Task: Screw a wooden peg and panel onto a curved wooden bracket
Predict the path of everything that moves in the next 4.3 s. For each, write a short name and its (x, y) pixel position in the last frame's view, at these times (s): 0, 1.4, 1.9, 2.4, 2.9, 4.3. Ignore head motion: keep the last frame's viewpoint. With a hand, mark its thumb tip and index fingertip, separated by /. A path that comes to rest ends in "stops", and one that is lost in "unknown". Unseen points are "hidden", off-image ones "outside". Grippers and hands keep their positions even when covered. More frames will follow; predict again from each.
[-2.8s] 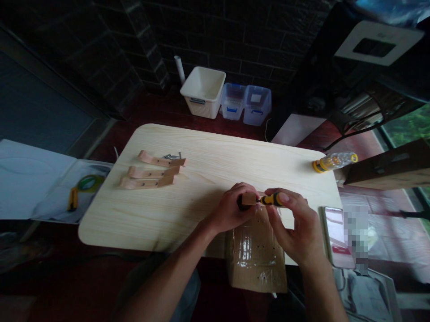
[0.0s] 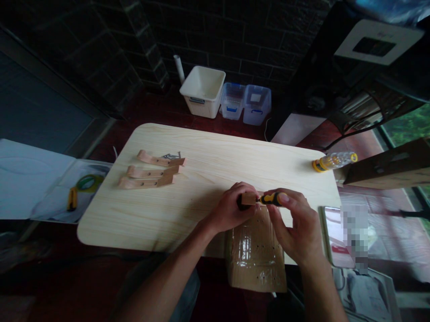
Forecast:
right hand: (272, 210)/(279, 192) (270, 209)/(272, 195) (270, 212)/(273, 201) stops

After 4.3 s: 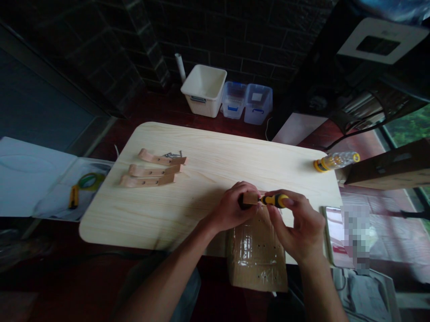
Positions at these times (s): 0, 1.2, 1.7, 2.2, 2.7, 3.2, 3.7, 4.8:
yellow and black screwdriver: (275, 200) (277, 199) (274, 201) (283, 205) (285, 211) (291, 216) (289, 211) (272, 193)
left hand: (260, 206)/(260, 198) (260, 206)/(260, 198) (262, 208)/(260, 200) (264, 211)/(262, 204) (264, 218)/(262, 208) (265, 220)/(263, 210) (265, 216)/(263, 204) (261, 209)/(260, 199)
right hand: (271, 211)/(275, 203) (273, 211)/(277, 203) (269, 213)/(273, 206) (279, 218)/(291, 204) (280, 229)/(290, 205) (290, 237)/(297, 207) (286, 229)/(293, 207) (277, 205)/(269, 197)

